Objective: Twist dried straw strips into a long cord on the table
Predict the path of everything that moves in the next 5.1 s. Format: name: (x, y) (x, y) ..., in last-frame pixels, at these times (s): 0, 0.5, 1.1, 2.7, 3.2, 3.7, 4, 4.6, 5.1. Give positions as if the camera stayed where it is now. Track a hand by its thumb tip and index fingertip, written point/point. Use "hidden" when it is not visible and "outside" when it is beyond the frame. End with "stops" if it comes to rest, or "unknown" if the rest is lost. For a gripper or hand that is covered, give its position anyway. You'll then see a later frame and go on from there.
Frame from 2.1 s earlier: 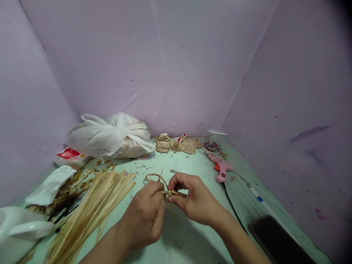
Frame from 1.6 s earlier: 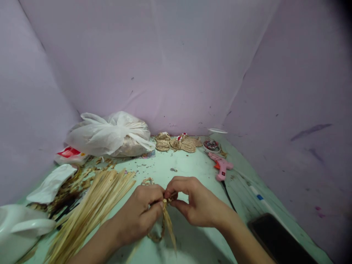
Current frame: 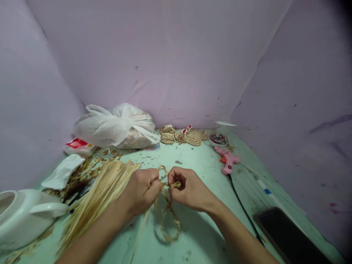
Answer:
braided straw cord: (166, 198) (166, 189) (166, 186) (161, 162) (158, 191) (165, 160) (168, 162) (172, 184) (164, 185)
left hand: (158, 181)/(150, 190) (155, 184)/(148, 193) (160, 185)/(156, 196) (113, 153)/(120, 157) (98, 144)/(102, 145) (132, 163)/(136, 171) (157, 196)/(156, 206) (151, 192)/(151, 197) (155, 185)/(152, 193)
right hand: (172, 191)/(170, 186) (173, 184)/(179, 175) (173, 184)/(172, 180) (190, 164)/(191, 167) (197, 205)/(199, 209) (182, 164)/(178, 170) (177, 163)/(177, 168) (175, 180)/(177, 186) (164, 193)/(170, 193)

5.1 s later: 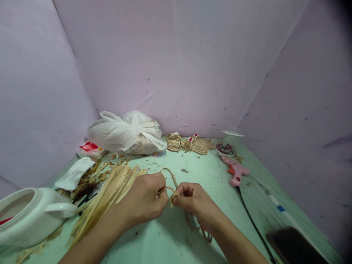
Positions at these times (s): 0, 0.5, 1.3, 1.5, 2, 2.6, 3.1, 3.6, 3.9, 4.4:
braided straw cord: (172, 193) (177, 185) (174, 185) (176, 185) (173, 185) (177, 187) (187, 178) (188, 173) stops
left hand: (163, 192)/(160, 200) (172, 189)/(177, 191) (168, 190)/(170, 193) (170, 191)/(171, 194) (169, 183)/(168, 185) (171, 184)/(170, 187) (176, 166)/(179, 159) (182, 157)/(182, 161) (181, 161)/(184, 162) (179, 165)/(183, 166)
right hand: (172, 202)/(178, 202) (174, 190)/(177, 191) (175, 190)/(176, 185) (175, 190)/(174, 178) (173, 194)/(168, 187) (174, 190)/(174, 192) (185, 160)/(184, 164) (182, 161)/(186, 165) (183, 161)/(184, 161) (185, 169)/(183, 168)

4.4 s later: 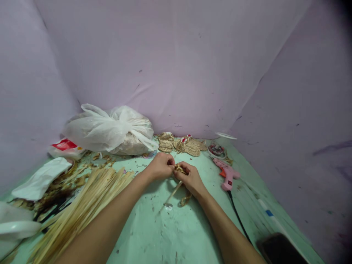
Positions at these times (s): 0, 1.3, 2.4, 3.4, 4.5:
braided straw cord: (178, 175) (180, 174) (178, 171) (176, 163) (181, 161)
left hand: (171, 168)/(174, 170) (170, 170)/(173, 171) (183, 172)/(173, 179) (173, 164)/(172, 169) (168, 169)/(165, 172)
right hand: (176, 173)/(175, 172) (177, 156)/(177, 162) (177, 165)/(174, 167) (181, 167)/(182, 171) (199, 166)/(194, 164)

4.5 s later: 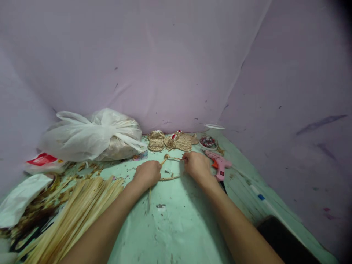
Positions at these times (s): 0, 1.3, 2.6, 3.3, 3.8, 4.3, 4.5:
braided straw cord: (173, 159) (166, 160) stops
left hand: (160, 169)/(158, 173) (161, 170)/(162, 172) (165, 165)/(168, 163) (168, 163)/(166, 161) (168, 165)/(166, 164) (167, 164)/(164, 163) (166, 164)/(163, 163)
right hand: (190, 162)/(186, 160) (164, 159)/(164, 162) (168, 163)/(173, 163) (171, 167)/(170, 167) (177, 170)/(178, 174) (166, 164)/(165, 164) (174, 168)/(176, 169)

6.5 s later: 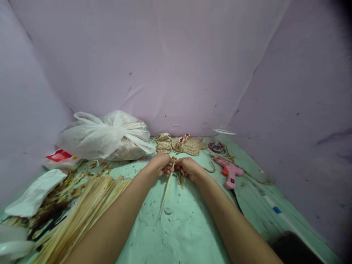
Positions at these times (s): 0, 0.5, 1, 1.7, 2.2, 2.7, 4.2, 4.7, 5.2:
braided straw cord: (174, 164) (174, 162) (175, 161) (174, 164) (172, 163) (178, 172) (172, 164) stops
left hand: (172, 161)/(174, 162) (175, 165)/(172, 165) (175, 166)/(173, 166) (173, 167)/(169, 166) (171, 170)/(170, 169) (175, 170)/(171, 166) unknown
right hand: (175, 164)/(178, 166) (175, 165)/(177, 167) (179, 168)/(180, 168) (181, 163)/(181, 165) (174, 166)/(175, 167) (175, 168)/(177, 169) (175, 174)/(174, 173) (179, 160)/(179, 161) (176, 170)/(173, 167)

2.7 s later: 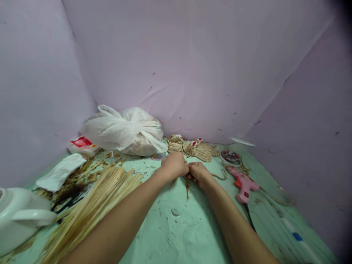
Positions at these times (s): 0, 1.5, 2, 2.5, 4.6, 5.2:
braided straw cord: (188, 175) (184, 166) (185, 165) (184, 165) (184, 164) (182, 166)
right hand: (185, 170)/(187, 171) (186, 176)/(184, 175) (191, 163)/(191, 164) (187, 172)/(184, 169) (184, 180)/(181, 179) (182, 170)/(182, 172)

